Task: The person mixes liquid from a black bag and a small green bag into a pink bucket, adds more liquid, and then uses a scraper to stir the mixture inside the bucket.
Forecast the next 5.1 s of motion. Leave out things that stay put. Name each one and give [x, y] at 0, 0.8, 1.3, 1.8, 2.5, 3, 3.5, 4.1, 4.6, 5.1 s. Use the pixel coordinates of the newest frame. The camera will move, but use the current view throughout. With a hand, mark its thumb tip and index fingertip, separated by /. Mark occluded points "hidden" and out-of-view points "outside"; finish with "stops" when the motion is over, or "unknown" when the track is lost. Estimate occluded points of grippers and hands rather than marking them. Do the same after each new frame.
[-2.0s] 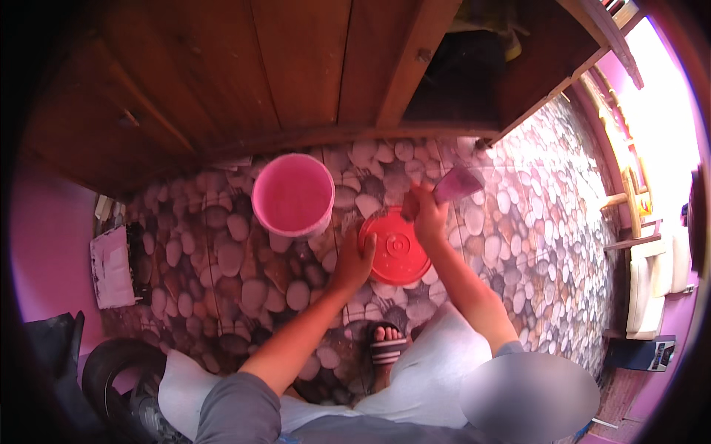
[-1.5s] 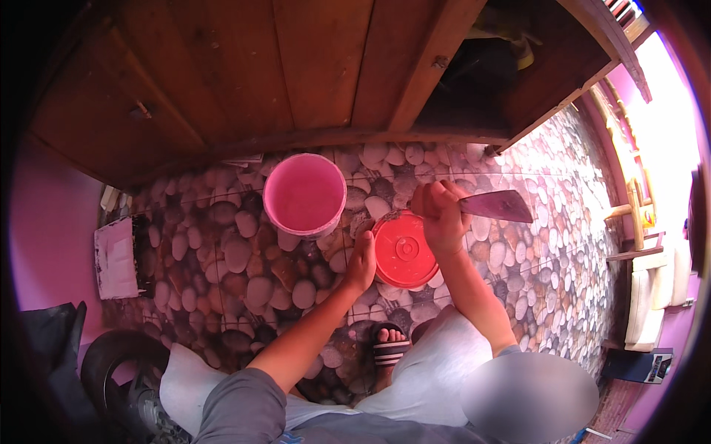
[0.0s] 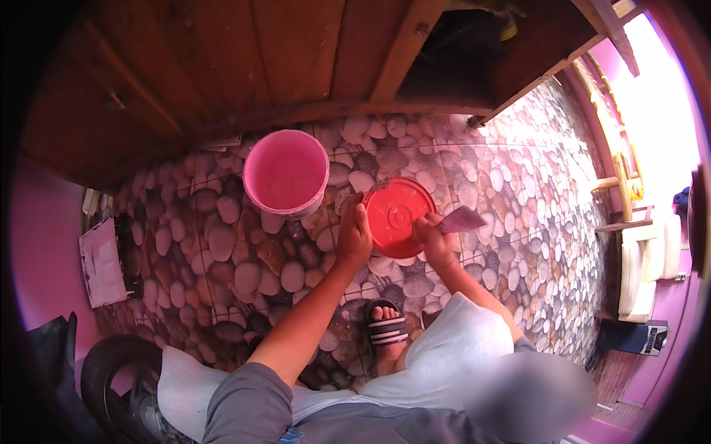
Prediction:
red bucket with pink-coated interior: [398, 218] [394, 217] [394, 217] [389, 221] [408, 205] [408, 200] [461, 176] [407, 208] [409, 208] [480, 208]
metal scraper: [453, 222] [434, 189] [433, 169] [448, 163] [456, 180] [456, 170] [458, 173] [461, 176] [460, 185] [569, 190]
left hand: [360, 209]/[362, 199] [361, 213]/[361, 201] [360, 217]/[362, 207] [355, 208]/[356, 197] [370, 185]/[378, 173] [364, 182]/[372, 173] [417, 154]/[424, 152] [365, 201]/[373, 195] [382, 203]/[378, 197] [489, 249]/[443, 188]
right hand: [425, 215]/[424, 233] [407, 190]/[409, 201] [410, 178]/[408, 188] [400, 155]/[403, 170] [444, 195]/[450, 207] [443, 189]/[450, 198] [510, 170]/[512, 184] [441, 186]/[452, 203] [446, 194]/[453, 211] [551, 194]/[541, 192]

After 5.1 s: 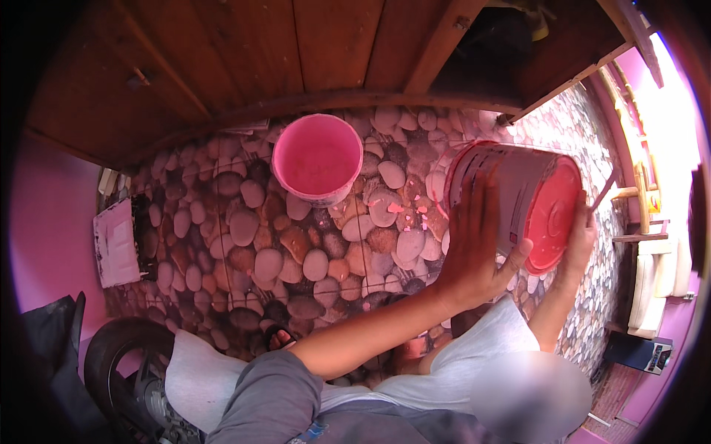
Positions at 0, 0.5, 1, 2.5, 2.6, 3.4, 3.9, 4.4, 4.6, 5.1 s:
red bucket with pink-coated interior: [517, 205] [437, 202] [472, 190] [431, 240] [435, 240] stops
metal scraper: [600, 195] [485, 173] [554, 191] [478, 224] [447, 240] [410, 244] [408, 242] [411, 235] [409, 240] [416, 232]
left hand: [527, 246]/[486, 181] [412, 229]/[402, 205] [460, 231]/[441, 186] [412, 214]/[401, 209] [414, 212]/[404, 208] [411, 217]/[402, 219] stops
right hand: [584, 198]/[573, 196] [471, 182]/[480, 194] [543, 193]/[525, 201] [498, 242]/[495, 235] [463, 249]/[460, 243] [410, 255]/[411, 258] [411, 247]/[409, 241] [416, 247]/[418, 236] [411, 248]/[414, 241] [413, 255]/[404, 225]

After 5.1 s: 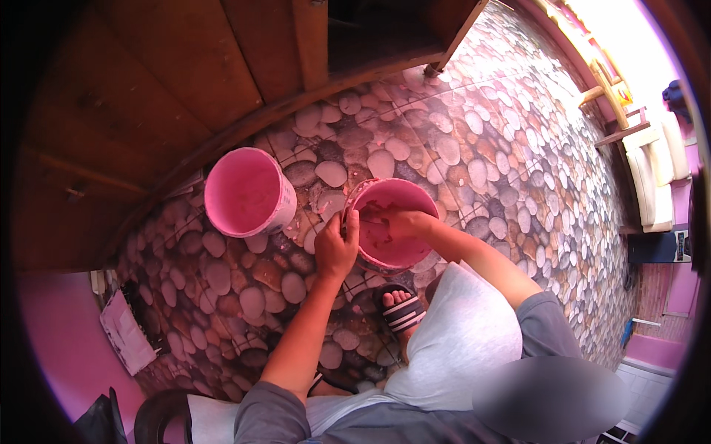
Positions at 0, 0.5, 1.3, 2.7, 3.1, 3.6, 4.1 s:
metal scraper: [377, 220] [371, 218] [371, 223] [374, 236] [375, 231] hidden hidden
left hand: [355, 214]/[350, 219] [355, 213]/[351, 217] [353, 215]/[349, 218] [361, 214]/[360, 198] stops
right hand: [382, 243]/[362, 217] [388, 235]/[377, 222] [371, 232]/[362, 214] [379, 245]/[380, 243] [379, 247]/[380, 246] [386, 241]/[388, 240] [389, 238]/[391, 238]

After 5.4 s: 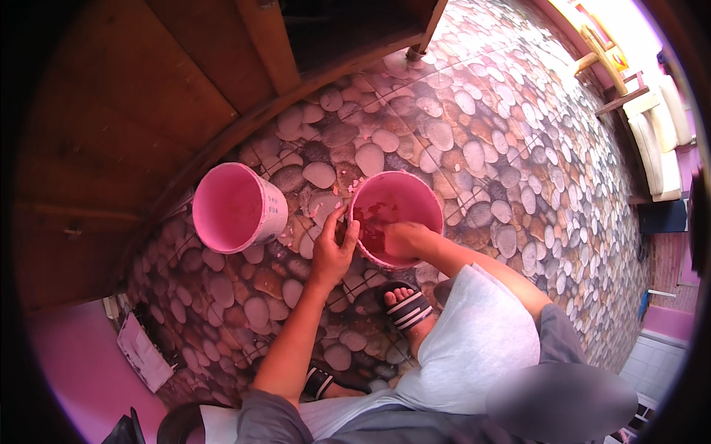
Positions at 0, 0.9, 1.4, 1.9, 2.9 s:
metal scraper: [378, 231] [375, 224] [380, 220] [387, 209] [378, 223]
right hand: [389, 241]/[384, 239] [383, 237]/[386, 236] [394, 236]/[398, 236] [400, 225]/[400, 224] [382, 229]/[374, 220]

